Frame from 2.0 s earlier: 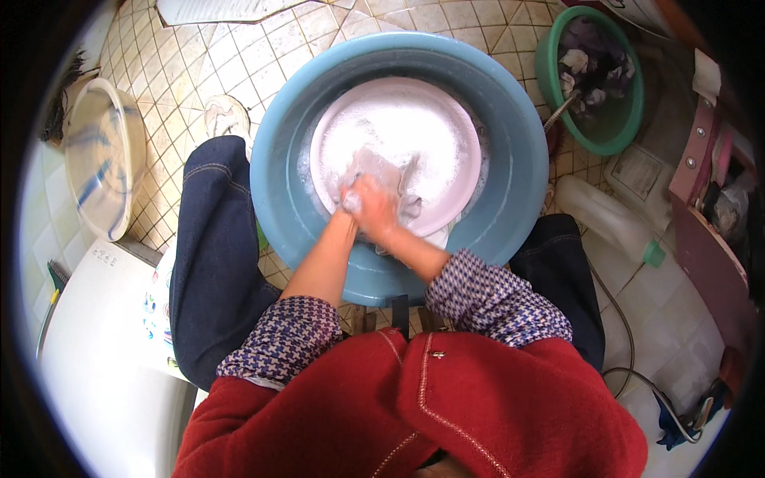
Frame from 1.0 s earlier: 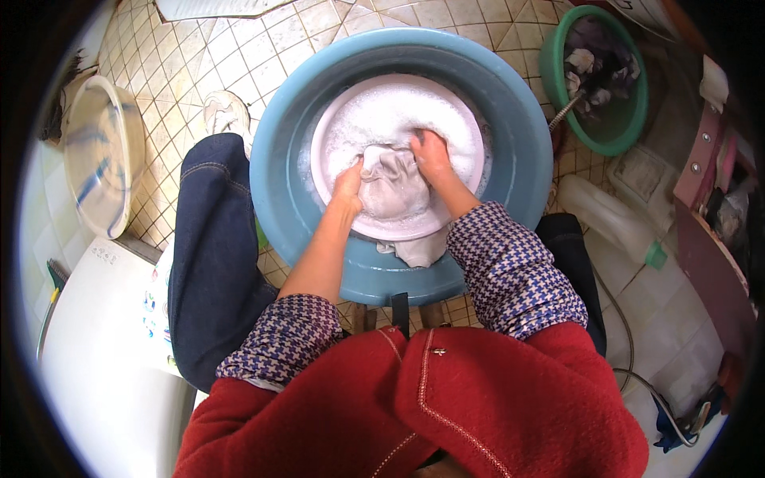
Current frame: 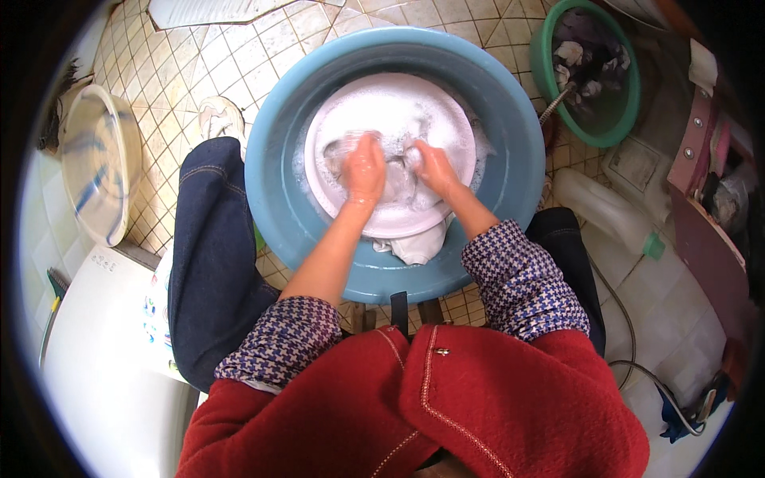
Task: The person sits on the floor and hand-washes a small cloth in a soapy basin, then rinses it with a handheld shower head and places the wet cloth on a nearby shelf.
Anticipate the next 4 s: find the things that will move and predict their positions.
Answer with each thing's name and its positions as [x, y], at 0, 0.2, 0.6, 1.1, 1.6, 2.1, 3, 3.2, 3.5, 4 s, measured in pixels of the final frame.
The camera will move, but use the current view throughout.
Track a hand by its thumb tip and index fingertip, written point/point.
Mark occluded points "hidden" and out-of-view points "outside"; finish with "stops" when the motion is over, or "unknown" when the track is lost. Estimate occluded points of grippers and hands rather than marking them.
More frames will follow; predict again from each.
small pale pinkish-grey cloth: [388, 174] [389, 169] [382, 156] [371, 159] [377, 149] [374, 138] [394, 151] [394, 157] [392, 191] [385, 215]
left hand: [381, 148]/[376, 140] [426, 187]/[423, 204] [367, 164]/[393, 170] [373, 144]/[390, 146] [353, 147]/[375, 146] [379, 141]/[390, 143] [351, 169]/[353, 173] [341, 172]/[344, 184] [365, 210]/[363, 233] [336, 206]/[346, 218]
right hand: [405, 159]/[414, 146] [422, 143]/[427, 150] [410, 137]/[424, 113] [358, 210]/[369, 206] [398, 138]/[414, 130] [382, 143]/[394, 140] [454, 165]/[464, 142] [446, 178]/[445, 156] [418, 189]/[393, 193] [429, 212]/[436, 194]

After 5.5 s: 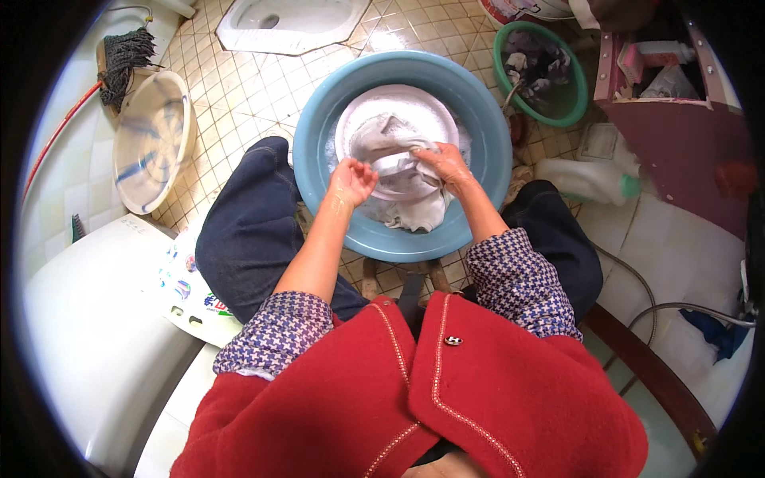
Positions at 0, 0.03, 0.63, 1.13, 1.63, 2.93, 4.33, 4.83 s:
small pale pinkish-grey cloth: [390, 149] [390, 148] [375, 144] [384, 160] [379, 143] [378, 146] [382, 150] [382, 158]
left hand: [358, 152]/[367, 162] [358, 155]/[370, 166] [380, 150]/[388, 154] [366, 166]/[373, 171] [386, 153]/[396, 153] [386, 147]/[399, 145] [385, 157]/[394, 157] [376, 163]/[390, 161]
right hand: [408, 150]/[408, 150] [413, 146]/[413, 148] [389, 128]/[399, 127] [413, 140]/[424, 136] [385, 141]/[391, 141] [376, 165]/[381, 157] [375, 169]/[385, 159] [377, 186]/[385, 165]

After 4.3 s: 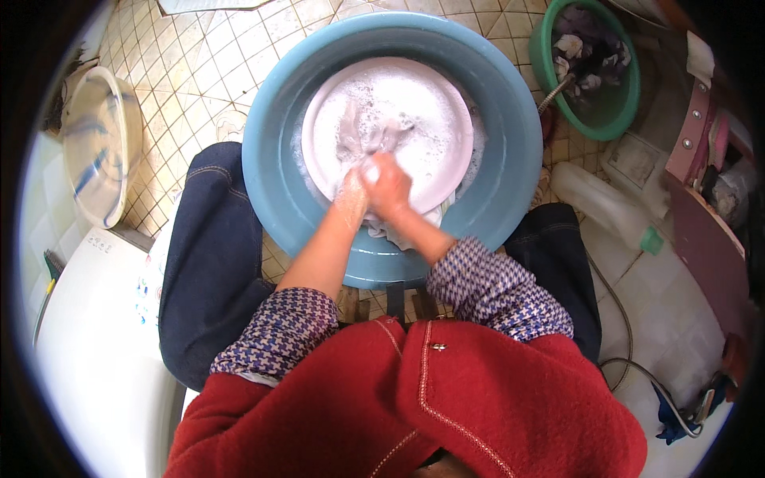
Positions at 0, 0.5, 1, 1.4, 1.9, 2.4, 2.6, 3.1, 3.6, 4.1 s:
small pale pinkish-grey cloth: [368, 141] [368, 148] [374, 142] [389, 151] [359, 145] [393, 145] [378, 131] [370, 148] [363, 170] [368, 151]
left hand: [371, 148]/[383, 145] [360, 149]/[378, 144] [375, 152]/[387, 152] [378, 146]/[364, 152] [359, 140]/[374, 146] [368, 126]/[346, 118] [388, 143]/[389, 160] [372, 141]/[380, 140] [353, 140]/[372, 134] [350, 144]/[366, 139]
right hand: [357, 175]/[370, 159] [359, 194]/[370, 164] [360, 173]/[364, 173] [422, 134]/[434, 124] [332, 188]/[347, 164] [404, 134]/[425, 125] [396, 135]/[409, 130] [373, 129]/[387, 129] [343, 208]/[343, 180] [377, 147]/[399, 126]

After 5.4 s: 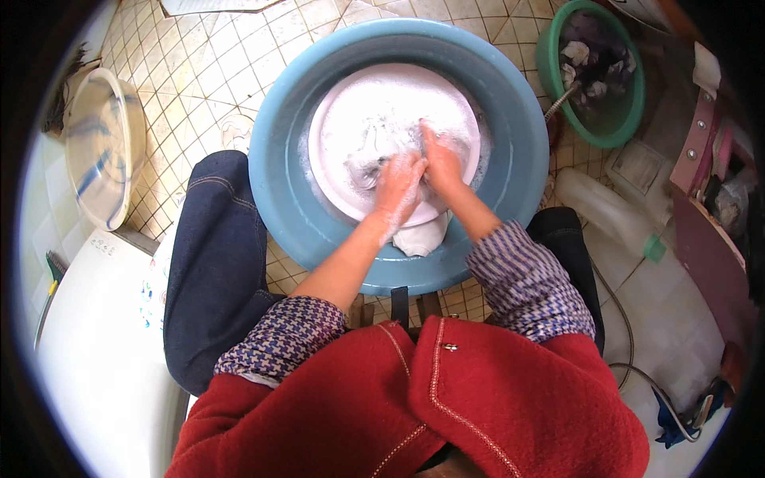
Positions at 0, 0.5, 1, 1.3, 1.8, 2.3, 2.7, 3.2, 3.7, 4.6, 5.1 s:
small pale pinkish-grey cloth: [382, 163] [375, 172] [383, 151] [376, 147] [377, 163] [390, 159] [372, 171] [379, 172] [397, 163] [391, 156] [381, 167]
left hand: [413, 176]/[426, 163] [400, 156]/[396, 141] [361, 145]/[385, 148] [380, 150]/[386, 141] [360, 142]/[384, 140] [362, 147]/[372, 145] [370, 147]/[392, 142] [358, 148]/[375, 145] [375, 150]/[390, 154] [369, 147]/[387, 154] [385, 145]/[397, 149]
right hand: [424, 159]/[426, 132] [375, 205]/[382, 190] [375, 160]/[394, 144] [360, 169]/[369, 156] [368, 192]/[382, 168] [412, 131]/[423, 124] [353, 207]/[354, 184] [375, 172]/[388, 151] [407, 138]/[416, 128] [392, 134]/[408, 128] [383, 154]/[391, 146]

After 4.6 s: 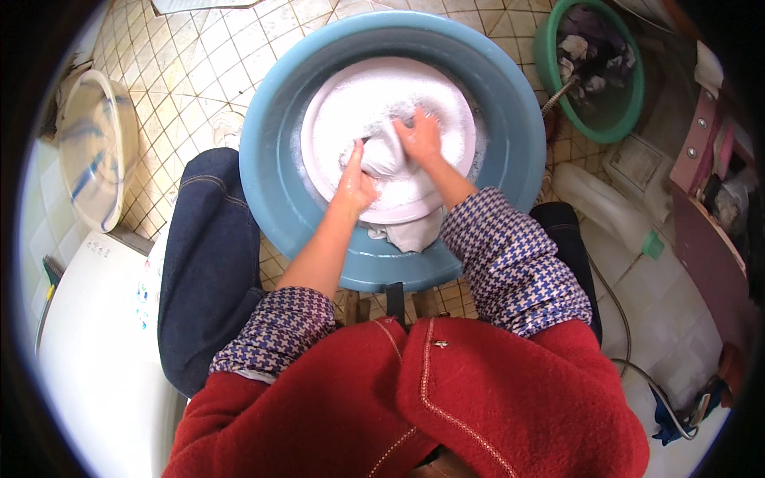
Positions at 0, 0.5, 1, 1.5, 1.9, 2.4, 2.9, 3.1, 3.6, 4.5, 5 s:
small pale pinkish-grey cloth: [385, 151] [375, 163] [363, 169] [405, 203] [391, 262] [411, 250] [428, 211] [384, 235] [394, 166] [378, 170] [405, 206]
left hand: [363, 142]/[381, 148] [379, 140]/[391, 144] [365, 162]/[376, 145] [403, 191]/[401, 187] [379, 202]/[421, 200] [437, 258]/[450, 208] [397, 178]/[366, 146] [404, 194]/[413, 169] [364, 139]/[362, 133] [365, 135]/[370, 152] [371, 158]/[416, 172]
right hand: [386, 128]/[403, 122] [376, 149]/[385, 141] [343, 213]/[350, 189] [404, 201]/[417, 186] [371, 322]/[372, 311] [445, 272]/[483, 256] [475, 235]/[466, 208] [402, 284]/[398, 258] [425, 148]/[443, 136] [377, 177]/[384, 163] [424, 217]/[419, 178]

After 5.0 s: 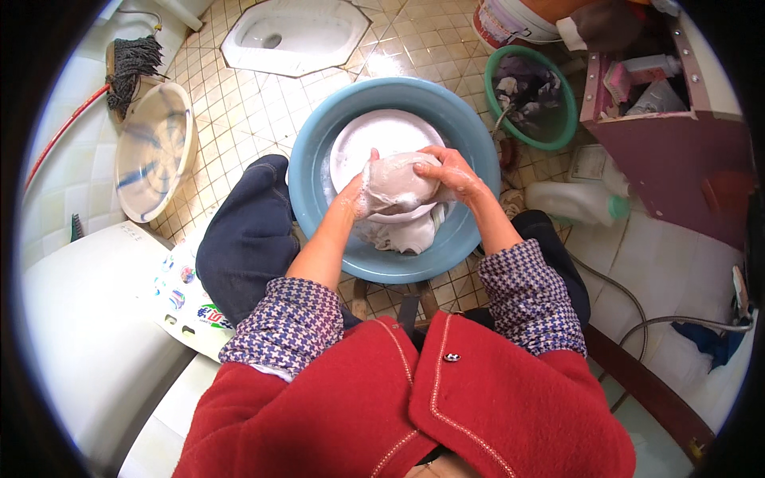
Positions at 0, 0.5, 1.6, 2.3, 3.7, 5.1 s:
small pale pinkish-grey cloth: [399, 183] [405, 172] [415, 187] [396, 184] [391, 172] [379, 144]
left hand: [377, 152]/[406, 169] [360, 145]/[407, 146] [357, 140]/[364, 151] [410, 177]/[423, 176] [397, 159]/[407, 158] [359, 130]/[392, 127]
right hand: [410, 173]/[407, 162] [457, 155]/[417, 155] [427, 178]/[418, 163] [405, 190]/[415, 157] [383, 196]/[404, 142] [392, 183]/[401, 129]

